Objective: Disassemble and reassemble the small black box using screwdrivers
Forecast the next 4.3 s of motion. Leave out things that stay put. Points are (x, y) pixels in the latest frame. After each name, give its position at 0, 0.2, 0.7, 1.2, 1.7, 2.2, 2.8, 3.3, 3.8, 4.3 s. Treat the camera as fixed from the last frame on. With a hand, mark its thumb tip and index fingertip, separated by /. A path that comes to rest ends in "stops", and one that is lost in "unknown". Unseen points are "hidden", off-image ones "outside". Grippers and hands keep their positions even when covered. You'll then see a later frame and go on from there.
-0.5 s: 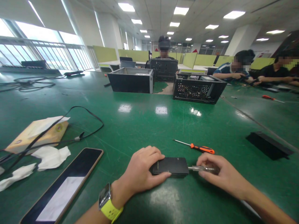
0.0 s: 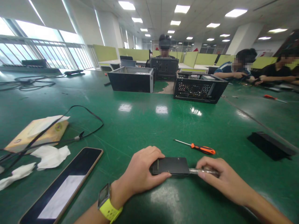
flat black box lid: (171, 166) (171, 166) (169, 164) (169, 164) (169, 164) (169, 164) (167, 142) (164, 136) (163, 137) (156, 138)
clear-handled screwdriver: (199, 171) (197, 169) (193, 169) (198, 166) (195, 170) (193, 170) (181, 162) (199, 158) (195, 161) (198, 162)
left hand: (170, 174)/(166, 162) (169, 174)/(165, 161) (166, 173)/(164, 161) (166, 173)/(164, 161) (167, 174)/(164, 160) (167, 173)/(164, 160) (168, 172)/(164, 160) (162, 156)/(160, 152) (152, 138)/(158, 132) (148, 142)/(148, 137)
right hand: (195, 171)/(197, 177) (197, 170)/(196, 175) (195, 173)/(191, 175) (202, 168)/(198, 166) (195, 172)/(191, 173) (190, 175)/(186, 175) (188, 176)/(193, 184) (204, 165)/(211, 174) (205, 169)/(208, 168) (203, 169)/(203, 164)

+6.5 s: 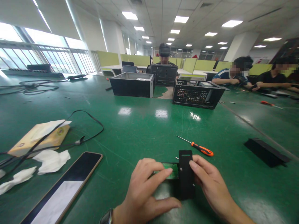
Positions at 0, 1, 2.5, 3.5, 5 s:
small black box: (171, 174) (165, 172) (223, 142) (220, 139) (221, 139)
flat black box lid: (186, 174) (165, 169) (224, 138) (220, 135) (222, 137)
small black box: (266, 152) (266, 152) (266, 152) (266, 152) (169, 172)
left hand: (181, 206)/(173, 172) (156, 175)/(156, 159) (153, 164)/(151, 153) (153, 164)/(153, 159) (166, 185)/(161, 162)
right hand: (190, 163)/(183, 167) (173, 182)/(172, 162) (224, 141)/(233, 137) (219, 141)/(221, 139) (177, 181)/(176, 162)

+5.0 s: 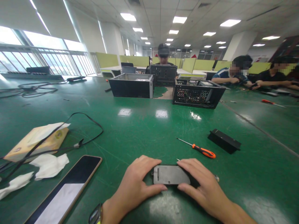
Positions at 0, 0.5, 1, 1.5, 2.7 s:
orange and black screwdriver: (197, 147) (197, 147) (204, 144) (211, 157) (204, 154)
left hand: (168, 190)/(162, 165) (165, 185)/(162, 162) (164, 182)/(164, 165) stops
right hand: (179, 185)/(177, 165) (181, 183)/(180, 162) (213, 147)/(211, 145) (224, 149)/(219, 150) (213, 150)/(210, 148)

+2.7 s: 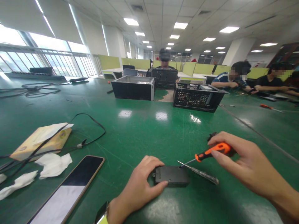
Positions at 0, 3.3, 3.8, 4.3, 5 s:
clear-handled screwdriver: (199, 172) (199, 172) (199, 171) (209, 184) (210, 178)
orange and black screwdriver: (204, 156) (196, 156) stops
right hand: (213, 152)/(210, 150) (207, 158)/(206, 156) (209, 177)/(210, 178) (220, 185)/(224, 189) (219, 183)/(224, 186)

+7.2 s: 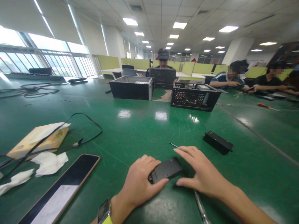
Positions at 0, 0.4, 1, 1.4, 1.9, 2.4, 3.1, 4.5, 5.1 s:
small black box: (218, 143) (218, 143) (216, 142) (187, 152) (165, 168) (166, 167) (165, 168) (166, 168) (165, 166)
flat black box lid: (219, 140) (219, 140) (217, 138) (187, 150) (165, 166) (166, 165) (165, 165) (166, 165) (165, 163)
small black box: (165, 171) (184, 128) (188, 129) stops
orange and black screwdriver: (174, 146) (174, 146) (174, 146) (182, 149) (192, 154) (202, 154) (185, 152) (187, 185) (182, 134)
left hand: (167, 180)/(164, 168) (158, 165)/(154, 151) (156, 164)/(156, 155) (162, 173)/(158, 153) (162, 174)/(160, 161) stops
right hand: (178, 181)/(173, 157) (188, 135)/(189, 128) (213, 140)/(218, 133) (190, 157)/(186, 147) (196, 163)/(195, 156) (205, 153)/(201, 158) (199, 150)/(198, 150) (208, 213)/(190, 218) (196, 137)/(193, 126)

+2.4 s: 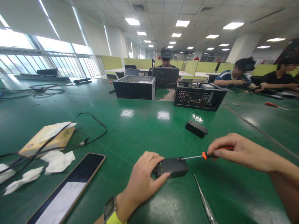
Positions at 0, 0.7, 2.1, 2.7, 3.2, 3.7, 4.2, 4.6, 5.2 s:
orange and black screwdriver: (209, 155) (192, 153) (195, 186) (193, 135) (192, 139) (190, 140) (189, 141) (193, 144) (190, 154)
right hand: (213, 154)/(208, 159) (207, 151)/(206, 151) (217, 216)/(197, 221) (205, 138)/(202, 126) (197, 132)/(197, 127) (194, 134)/(193, 128) (193, 135)/(192, 129) (196, 137)/(194, 132) (191, 139)/(195, 148)

